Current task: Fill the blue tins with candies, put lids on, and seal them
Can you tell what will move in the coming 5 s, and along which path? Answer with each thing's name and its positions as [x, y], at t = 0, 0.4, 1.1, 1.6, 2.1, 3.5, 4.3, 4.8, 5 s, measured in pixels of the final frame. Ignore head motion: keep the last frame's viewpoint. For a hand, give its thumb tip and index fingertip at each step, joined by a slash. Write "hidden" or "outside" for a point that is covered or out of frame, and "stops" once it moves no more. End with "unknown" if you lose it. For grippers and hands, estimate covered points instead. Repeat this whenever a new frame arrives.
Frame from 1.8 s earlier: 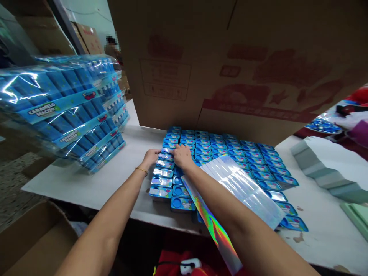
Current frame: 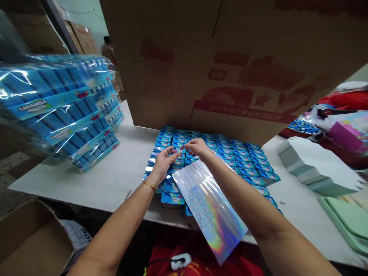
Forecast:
holographic sticker sheet: [208, 205] [208, 205] [208, 205] [208, 205] [219, 199] [220, 201] stops
holographic sticker strip: [178, 150] [165, 147] [158, 142] [159, 144] hidden hidden hidden hidden hidden
left hand: [178, 152]/[175, 147] [158, 146]/[159, 146] [155, 141]/[152, 138] [154, 143]/[152, 141] [205, 161]/[200, 158] [206, 162]/[205, 158] [209, 162]/[207, 157] [208, 162]/[207, 160] [208, 162]/[207, 160]
right hand: [183, 147]/[185, 148] [171, 146]/[173, 148] [165, 142]/[166, 143] [169, 145]/[165, 145] [217, 151]/[210, 149] [215, 156]/[211, 152] [218, 155]/[216, 155] [220, 160]/[214, 157] [219, 159]/[214, 157]

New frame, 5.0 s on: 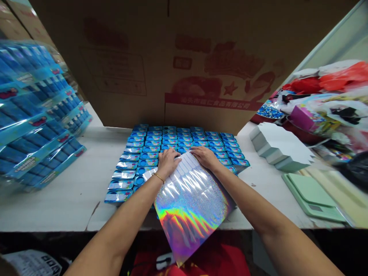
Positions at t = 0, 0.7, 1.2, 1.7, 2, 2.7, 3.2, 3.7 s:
holographic sticker strip: hidden hidden [197, 153] [177, 139] [159, 147] [135, 146] [128, 139] [131, 139]
left hand: [182, 159]/[181, 157] [181, 159]/[181, 157] [181, 159]/[181, 157] [164, 143]/[171, 143] [155, 153]/[154, 148] [130, 149]/[128, 147] [123, 138]/[121, 136] [127, 137]/[124, 136]
right hand: [193, 154]/[189, 152] [192, 152]/[191, 153] [198, 149]/[194, 148] [184, 133]/[181, 129] [166, 141]/[167, 137] [139, 141]/[144, 137] [137, 136]/[138, 132] [140, 138]/[138, 137]

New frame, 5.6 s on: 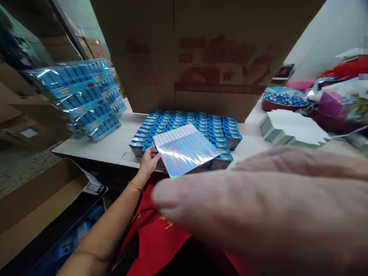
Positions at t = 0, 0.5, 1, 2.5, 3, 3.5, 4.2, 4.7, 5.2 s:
holographic sticker sheet: hidden hidden [182, 151] [185, 147] [184, 156] [187, 153] [172, 141] [159, 138] [159, 138]

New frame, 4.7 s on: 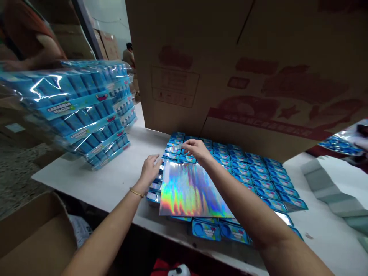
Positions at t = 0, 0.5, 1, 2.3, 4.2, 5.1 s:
holographic sticker sheet: [194, 190] [194, 190] [194, 190] [194, 198] [187, 191] [191, 187]
holographic sticker strip: [178, 146] [172, 139] [172, 138] hidden hidden hidden
holographic sticker strip: hidden hidden hidden [169, 171] [174, 137] hidden
left hand: [163, 158]/[164, 157] [165, 134]/[165, 137] [170, 136]/[168, 133] [173, 160]/[171, 157] [172, 137]/[170, 135] [181, 149]/[178, 147]
right hand: [182, 146]/[183, 148] [177, 136]/[177, 137] [177, 138]/[177, 140] [175, 165]/[173, 165] [180, 136]/[181, 136] [182, 157]/[180, 157]

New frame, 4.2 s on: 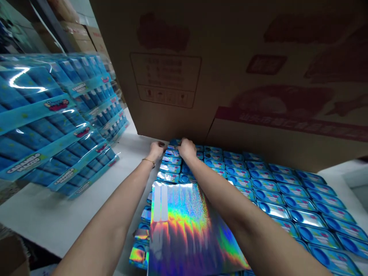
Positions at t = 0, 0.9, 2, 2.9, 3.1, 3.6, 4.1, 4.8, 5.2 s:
holographic sticker sheet: [193, 228] [197, 228] [196, 212] [196, 212] [196, 212] [239, 217] [297, 228] stops
long row of blue tins: [145, 216] [145, 216] [145, 216] [145, 216] [145, 216] [145, 216] [154, 217] [137, 205] [118, 200]
holographic sticker strip: hidden [176, 186] [173, 141] [175, 142] [176, 142] hidden hidden hidden hidden
left hand: [170, 147]/[167, 145] [180, 174]/[176, 170] [168, 142]/[166, 137] unknown
right hand: [179, 147]/[180, 145] [181, 186]/[180, 184] [179, 138]/[179, 138] [183, 142]/[180, 142] [188, 141]/[183, 140] [242, 199]/[235, 186] [182, 268]/[174, 234] [146, 191]/[148, 177] [146, 182]/[147, 155]

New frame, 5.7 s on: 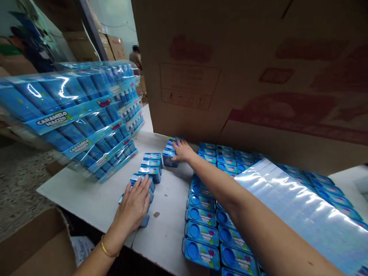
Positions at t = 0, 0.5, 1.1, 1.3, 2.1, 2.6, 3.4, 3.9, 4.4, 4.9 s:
holographic sticker sheet: [299, 215] [299, 215] [293, 213] outside outside [279, 229] [279, 229] [279, 229] [284, 237] [291, 245]
long row of blue tins: [142, 184] [141, 190] [141, 198] stops
short row of blue tins: [171, 152] [155, 148] stops
holographic sticker strip: hidden hidden hidden hidden outside outside [197, 249] [203, 250] hidden hidden
left hand: [149, 195]/[153, 179] [149, 194]/[152, 179] [241, 247]/[239, 218] outside/[366, 231] outside/[327, 263] outside [192, 250]/[187, 233] [189, 238]/[186, 224] [233, 208]/[232, 201] [238, 214]/[238, 209]
right hand: [171, 160]/[173, 141] [186, 161]/[183, 145] [333, 206]/[327, 203] outside outside outside [210, 255]/[211, 254] [243, 268]/[228, 250] [253, 205]/[244, 202] [256, 204]/[244, 196]

